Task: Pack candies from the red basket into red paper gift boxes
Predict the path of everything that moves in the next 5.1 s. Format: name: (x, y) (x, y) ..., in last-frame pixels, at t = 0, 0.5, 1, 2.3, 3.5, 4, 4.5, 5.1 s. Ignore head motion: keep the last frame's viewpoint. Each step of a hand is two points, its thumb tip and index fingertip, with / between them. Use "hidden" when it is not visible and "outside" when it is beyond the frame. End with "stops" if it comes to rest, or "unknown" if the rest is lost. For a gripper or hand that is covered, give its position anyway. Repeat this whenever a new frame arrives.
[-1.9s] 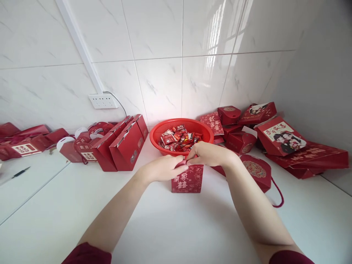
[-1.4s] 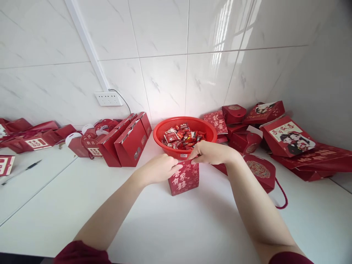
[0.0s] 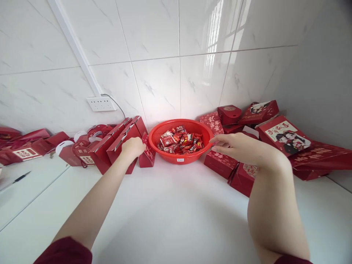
small red floral gift box: (146, 153) (148, 131) (150, 123) (149, 127) stops
red gift box with rope handles: (245, 178) (245, 178) (245, 178) (245, 178) (182, 183) (185, 194) (178, 202) (181, 193)
left hand: (144, 146)/(142, 150) (152, 128)/(147, 128) (150, 123)/(147, 121) (202, 202)/(212, 188) (179, 161)/(178, 170) (174, 178)/(168, 181) (164, 187)/(161, 189) (170, 186)/(167, 191)
right hand: (214, 147)/(210, 145) (214, 142)/(210, 142) (214, 140)/(211, 141) (261, 148)/(263, 150) (199, 167)/(196, 176) (191, 180)/(200, 181) (181, 202)/(187, 185) (190, 165)/(183, 162)

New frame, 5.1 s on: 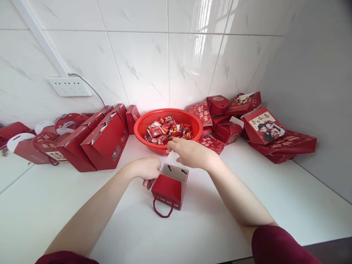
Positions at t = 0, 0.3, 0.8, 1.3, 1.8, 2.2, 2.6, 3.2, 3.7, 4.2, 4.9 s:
red gift box with rope handles: (170, 186) (171, 187) (175, 187) (175, 179) (177, 177) (184, 182) (183, 179) (185, 179) (181, 180) (181, 172) (181, 173)
left hand: (158, 181)/(155, 186) (162, 178)/(156, 183) (172, 196)/(170, 182) (178, 195)/(169, 195) (176, 197)/(171, 191) (185, 199)/(195, 171) (187, 196)/(190, 160) (185, 197)/(182, 162) (180, 201)/(177, 158) (179, 188)/(175, 155) (179, 189)/(176, 156)
right hand: (179, 158)/(172, 154) (177, 170)/(183, 169) (181, 164)/(184, 165) (180, 161)/(178, 159) (194, 181)/(183, 190) (202, 178)/(194, 195) (202, 180)/(197, 189) (194, 164)/(182, 161) (185, 151)/(178, 164) (186, 128)/(184, 131) (167, 146)/(162, 136)

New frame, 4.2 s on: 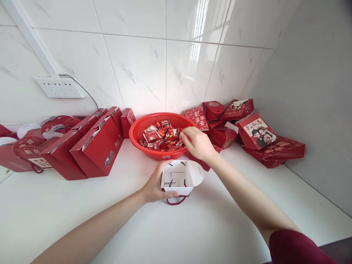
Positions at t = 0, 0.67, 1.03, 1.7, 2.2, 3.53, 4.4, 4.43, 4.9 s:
red wrapped candy: hidden hidden hidden hidden (170, 145) (173, 175) stops
dark red and black wrapped candy: hidden hidden hidden hidden hidden hidden (167, 149) (167, 149) (170, 142)
right hand: (183, 134)/(181, 137) (164, 151)/(158, 141) (171, 156)/(161, 149) (175, 156)/(171, 155) (169, 150)/(166, 150) unknown

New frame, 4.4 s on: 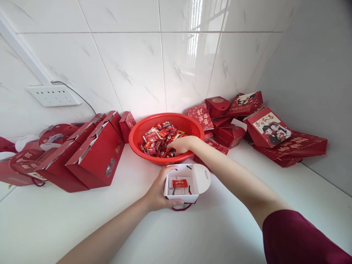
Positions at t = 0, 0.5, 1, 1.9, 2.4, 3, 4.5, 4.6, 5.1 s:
dark red and black wrapped candy: (171, 153) (174, 146) (184, 160) (179, 188) stops
right hand: (176, 155)/(168, 154) (175, 153)/(171, 149) (187, 171)/(178, 164) unknown

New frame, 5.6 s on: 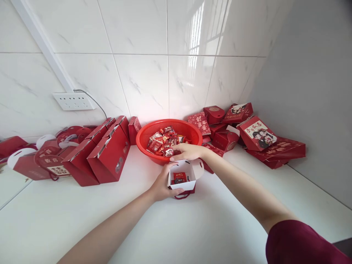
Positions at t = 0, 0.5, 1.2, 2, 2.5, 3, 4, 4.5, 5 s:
red gift box with rope handles: (182, 177) (188, 191) (185, 181) (193, 188) (195, 189) (197, 191) (189, 186) stops
red and white wrapped candy: (169, 153) (193, 140) (215, 141) (195, 184) stops
left hand: (183, 191)/(178, 164) (184, 205)/(183, 176) (184, 197)/(178, 163) (183, 196)/(177, 165) (170, 188)/(178, 171) (176, 191)/(182, 184) (158, 201)/(166, 176) (170, 179)/(172, 169) (183, 211)/(187, 179)
right hand: (172, 159)/(172, 158) (192, 144)/(187, 148) (217, 150)/(213, 143) (215, 170)/(209, 162) (213, 205)/(202, 167) (212, 201)/(200, 180) (228, 170)/(225, 168) (212, 183)/(207, 169) (203, 215)/(196, 174)

